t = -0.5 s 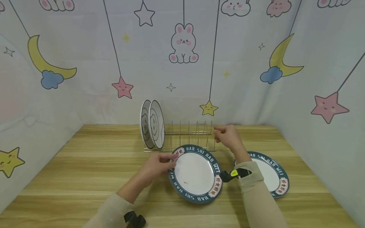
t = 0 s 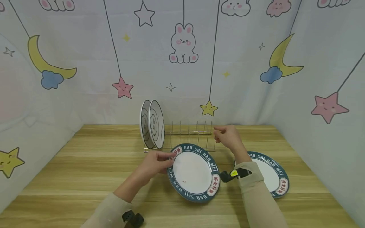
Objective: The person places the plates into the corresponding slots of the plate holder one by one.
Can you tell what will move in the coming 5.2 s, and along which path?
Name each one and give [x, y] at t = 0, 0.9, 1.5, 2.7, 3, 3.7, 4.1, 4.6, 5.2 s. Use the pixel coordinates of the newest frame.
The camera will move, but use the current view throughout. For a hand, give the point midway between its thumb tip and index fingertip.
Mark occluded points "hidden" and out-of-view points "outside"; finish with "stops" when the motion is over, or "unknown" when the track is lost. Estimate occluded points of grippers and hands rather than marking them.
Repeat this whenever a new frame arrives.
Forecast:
large white plate with teal lettered rim: [193, 173] [179, 161] [171, 146] [156, 119] [154, 117] stops
left hand: [172, 157] [160, 147] [150, 135] [134, 117] [134, 116] [136, 117] [137, 117] [136, 116] [135, 111]

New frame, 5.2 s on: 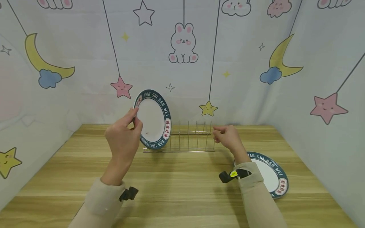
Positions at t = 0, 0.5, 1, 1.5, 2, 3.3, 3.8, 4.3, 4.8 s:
large white plate with teal lettered rim: [152, 120] [154, 121] [158, 123] [163, 128] [164, 127] [165, 124] stops
left hand: [134, 111] [137, 109] [145, 113] [154, 118] [156, 120] [159, 122] [160, 125] [159, 127] [171, 133]

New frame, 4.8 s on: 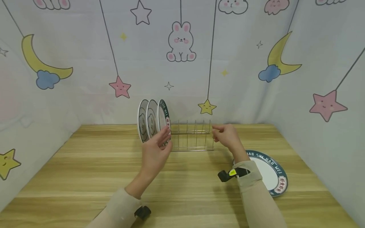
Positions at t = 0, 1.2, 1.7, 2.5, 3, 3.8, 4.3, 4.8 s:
left hand: [168, 133] [192, 153] [197, 156] [201, 156] [197, 154] [186, 152] [175, 151] [157, 146]

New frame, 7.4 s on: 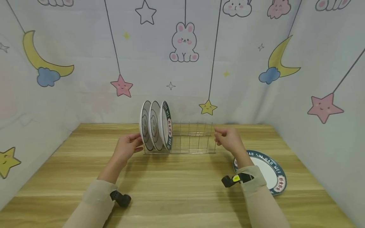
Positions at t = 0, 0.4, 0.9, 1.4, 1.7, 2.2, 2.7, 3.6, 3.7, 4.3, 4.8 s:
small white plate with teal lettered rim: [261, 172] [261, 172] [261, 172] [261, 172] [261, 172] [261, 172] [259, 171] [254, 162] [254, 161] [253, 160] [253, 156]
right hand: [210, 131] [211, 133] [213, 134] [222, 141] [228, 146] [233, 157] [232, 159] [229, 165] [229, 165] [231, 165] [233, 158]

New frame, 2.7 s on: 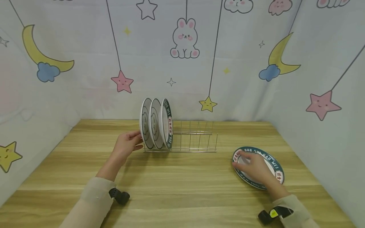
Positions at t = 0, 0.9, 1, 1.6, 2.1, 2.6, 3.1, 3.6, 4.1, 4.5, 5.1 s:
small white plate with teal lettered rim: [258, 168] [253, 159] [253, 158] [252, 157] [252, 153] [248, 146] [244, 142] [238, 141] [232, 130] [230, 126] [206, 122]
right hand: [231, 156] [228, 161] [229, 161] [230, 161] [232, 155] [235, 144] [239, 135] [237, 127] [235, 116] [234, 110] [209, 106]

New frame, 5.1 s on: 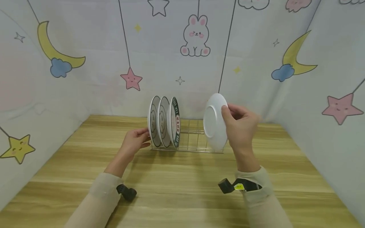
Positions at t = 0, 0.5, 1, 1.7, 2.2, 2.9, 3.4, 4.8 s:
small white plate with teal lettered rim: [216, 122] [204, 118] [194, 116] [188, 123] [187, 126] [183, 125] stops
right hand: [220, 106] [206, 103] [197, 101] [187, 109] [183, 113] [174, 118] [189, 116] [221, 133]

